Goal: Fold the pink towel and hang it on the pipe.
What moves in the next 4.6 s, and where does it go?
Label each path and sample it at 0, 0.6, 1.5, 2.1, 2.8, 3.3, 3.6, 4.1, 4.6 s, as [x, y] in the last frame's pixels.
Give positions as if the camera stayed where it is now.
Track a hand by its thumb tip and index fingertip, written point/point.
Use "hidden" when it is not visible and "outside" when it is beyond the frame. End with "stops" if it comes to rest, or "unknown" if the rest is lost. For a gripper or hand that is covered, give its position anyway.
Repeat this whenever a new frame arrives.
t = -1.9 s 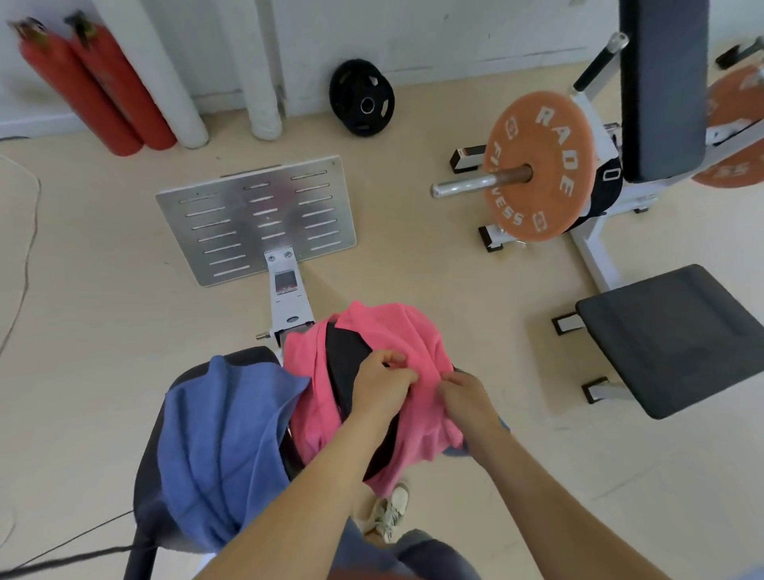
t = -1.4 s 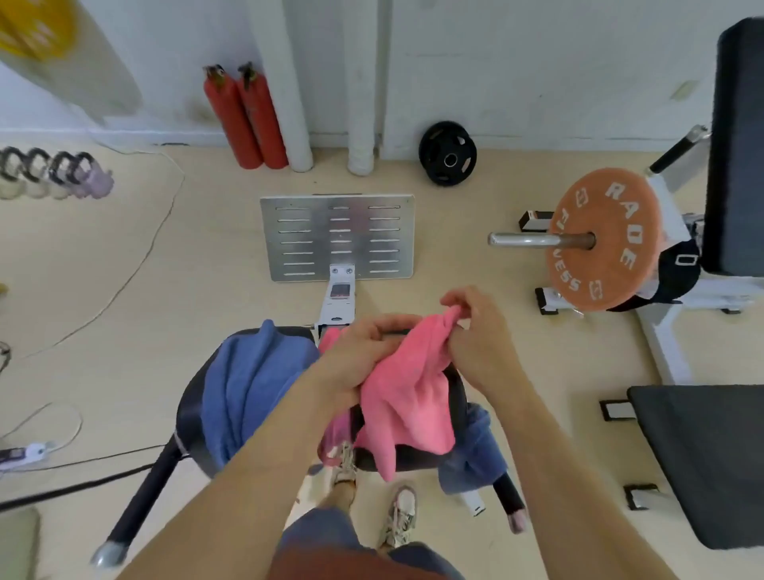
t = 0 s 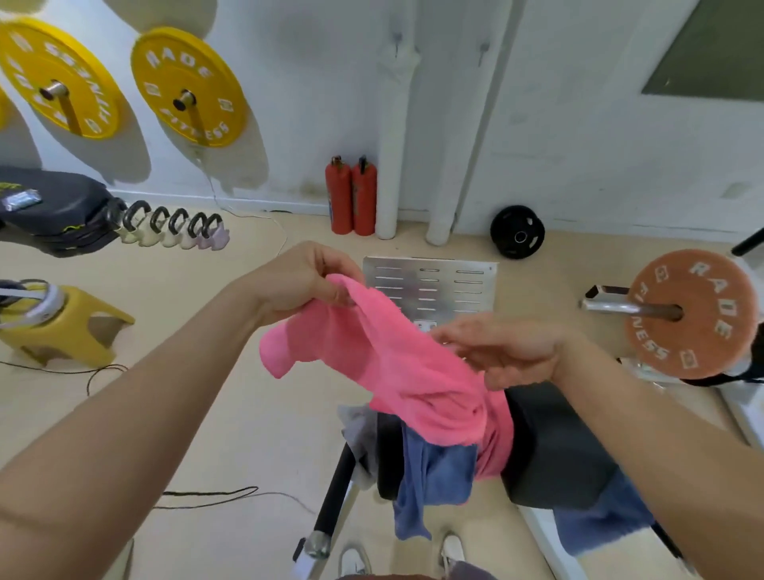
pink towel: [388, 359] [452, 288] [466, 365] [469, 364] [484, 346] [478, 336] [483, 339] [500, 334] [509, 322]
left hand: [351, 311]/[367, 295] [358, 220]/[361, 218] [362, 360]/[367, 362] [392, 346]/[402, 345] [482, 319]/[472, 303] [474, 297]/[465, 270] [486, 296]/[482, 265] [489, 304]/[493, 271] [491, 239]/[496, 252]
right hand: [448, 339]/[415, 357] [504, 295]/[499, 290] [561, 385]/[554, 374] [562, 381]/[547, 379] [490, 324]/[493, 334] [492, 336]/[502, 339] [485, 326]/[506, 338] [507, 318]/[520, 327] [546, 285]/[542, 266]

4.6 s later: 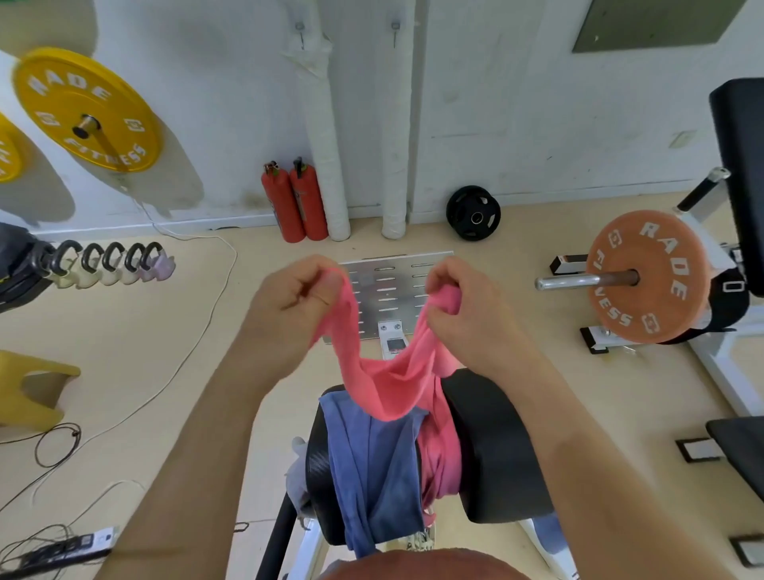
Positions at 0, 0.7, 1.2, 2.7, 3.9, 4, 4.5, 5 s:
pink towel: [388, 371] [394, 368] [382, 378] [356, 378] [296, 386] [296, 385] [358, 396] [356, 275]
left hand: [348, 275]/[355, 291] [387, 298]/[394, 287] [378, 287]/[381, 260] [368, 285]/[382, 276] [284, 289]/[302, 274] [247, 285]/[263, 267] [220, 334]/[240, 328] [231, 247]/[239, 239]
right hand: [436, 311]/[423, 293] [397, 296]/[390, 286] [383, 294]/[367, 287] [406, 364]/[411, 373] [319, 400]/[314, 387] [350, 388]/[334, 387] [440, 351]/[436, 354] [490, 233]/[475, 244]

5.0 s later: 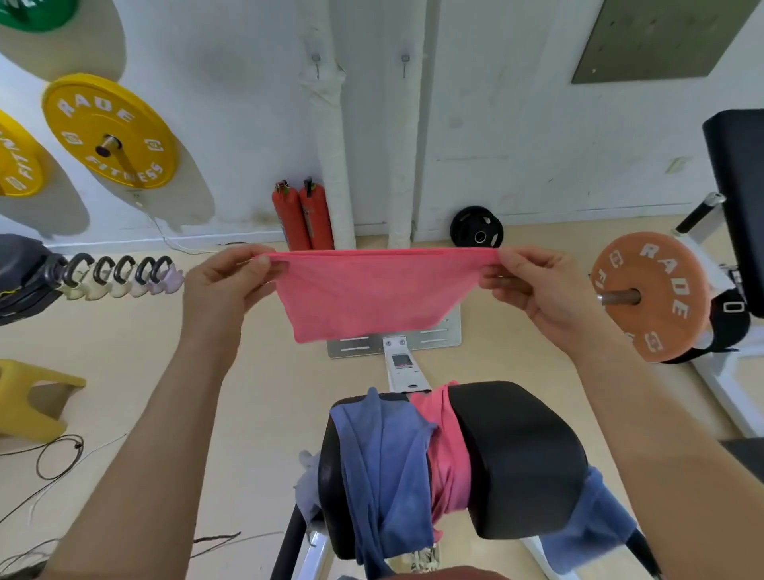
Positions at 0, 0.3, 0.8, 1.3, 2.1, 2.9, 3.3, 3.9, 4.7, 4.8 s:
pink towel: [380, 289] [397, 360] [397, 441] [393, 431] [368, 391] [367, 378] [393, 379] [405, 406] [405, 375] [415, 359]
left hand: [265, 262]/[274, 255] [309, 405]/[312, 399] [322, 467]/[320, 462] [327, 461]/[332, 430] [364, 345]/[370, 331] [341, 329]/[347, 318] [370, 341]/[366, 330] [404, 365]/[386, 343] [372, 419]/[348, 422] [355, 404]/[336, 410]
right hand: [503, 252]/[489, 262] [479, 411]/[490, 410] [467, 476]/[464, 478] [442, 436]/[456, 434] [375, 340]/[363, 335] [432, 351]/[428, 337] [452, 361]/[433, 349] [399, 330]/[391, 338] [472, 284]/[461, 278] [483, 291]/[476, 286]

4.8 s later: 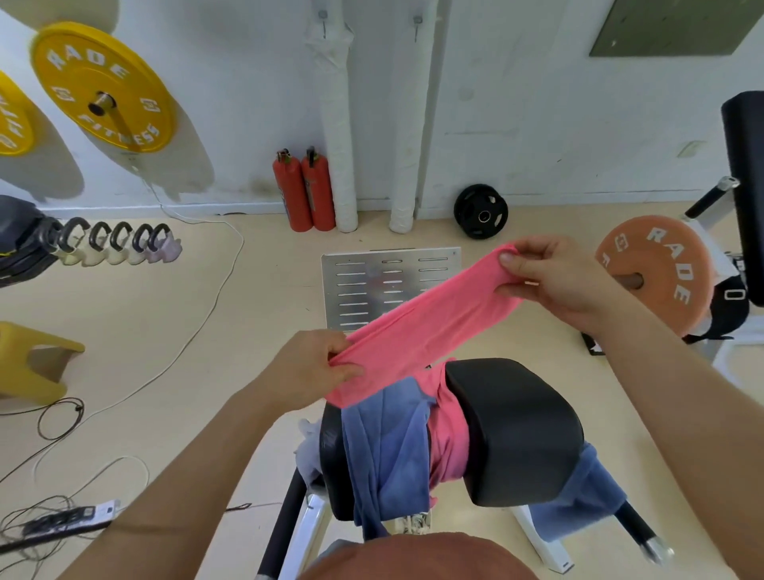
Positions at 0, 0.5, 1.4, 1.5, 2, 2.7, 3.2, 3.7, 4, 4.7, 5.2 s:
pink towel: [424, 328] [422, 329] [420, 404] [419, 404] [419, 407] [423, 403] [448, 389] [448, 433] [453, 435] [449, 388] [463, 352]
left hand: [360, 371]/[343, 375] [330, 346]/[343, 337] [343, 420]/[353, 411] [347, 406]/[350, 401] [341, 473]/[352, 458] [384, 456]/[391, 432] [368, 372]/[369, 377] [374, 387]/[361, 389] [379, 410]/[378, 426] [387, 367]/[371, 331] [439, 339]/[459, 318]
right hand: [497, 261]/[489, 256] [503, 318]/[494, 311] [494, 411]/[498, 413] [502, 412]/[497, 413] [508, 419]/[503, 415] [508, 441]/[499, 418] [521, 360]/[512, 361] [524, 395]/[523, 412] [520, 418]/[518, 426] [520, 355]/[516, 362] [462, 343]/[463, 300]

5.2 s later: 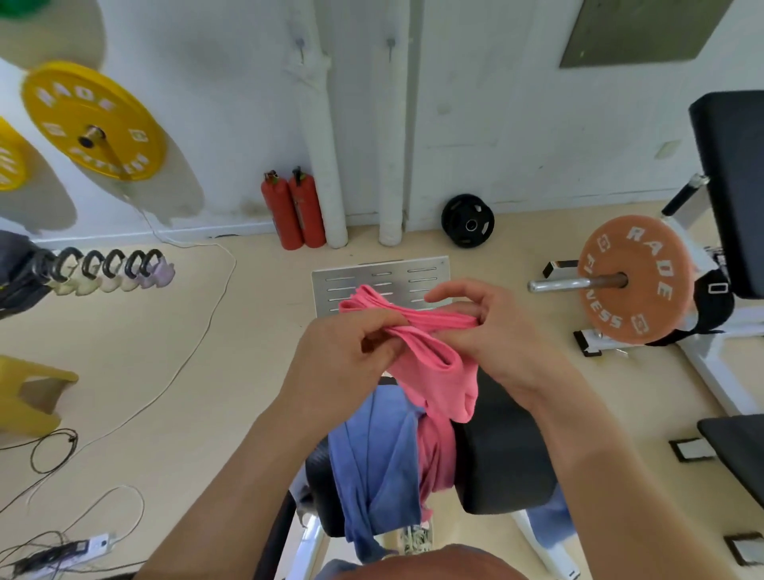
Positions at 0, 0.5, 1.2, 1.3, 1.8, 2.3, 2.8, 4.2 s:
pink towel: [424, 353] [431, 362] [320, 412] [243, 471] outside outside outside [163, 27]
left hand: [401, 341]/[418, 320] [406, 347]/[397, 341] [334, 361]/[317, 335] [263, 402]/[252, 360] outside outside outside outside
right hand: [422, 344]/[421, 302] [420, 332]/[417, 296] [313, 379]/[305, 318] [252, 413]/[252, 377] outside outside outside [220, 73]/[227, 80]

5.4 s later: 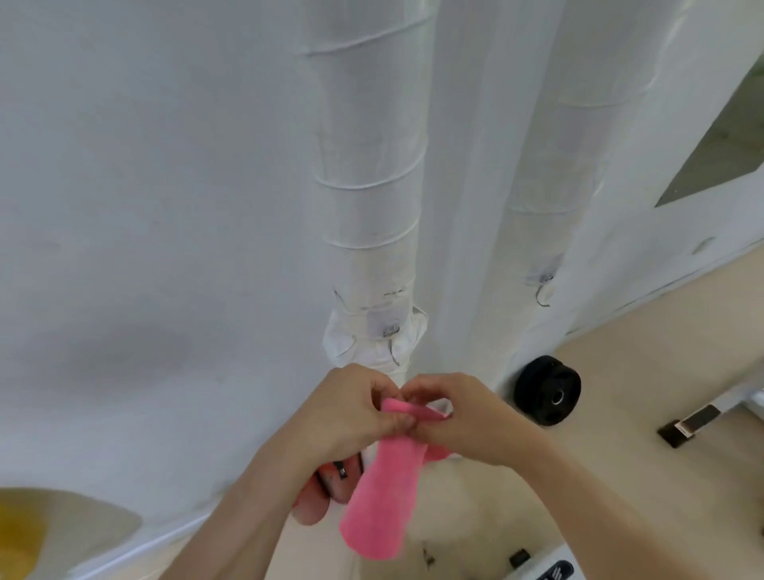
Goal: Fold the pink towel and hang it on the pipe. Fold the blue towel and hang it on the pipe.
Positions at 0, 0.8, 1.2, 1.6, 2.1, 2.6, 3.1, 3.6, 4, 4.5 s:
pink towel: [388, 478] [395, 389] [399, 404] [392, 388] [404, 390] [381, 373] [381, 373] hidden hidden hidden
left hand: [417, 418]/[408, 413] [376, 347]/[378, 347] [380, 360]/[384, 355] [387, 374]/[400, 350] [396, 383]/[398, 351] [456, 423]/[472, 418] outside unknown
right hand: [409, 423]/[392, 405] [411, 342]/[416, 342] [403, 359]/[411, 363] [394, 361]/[392, 362] [409, 380]/[414, 364] [505, 506]/[488, 498] outside unknown

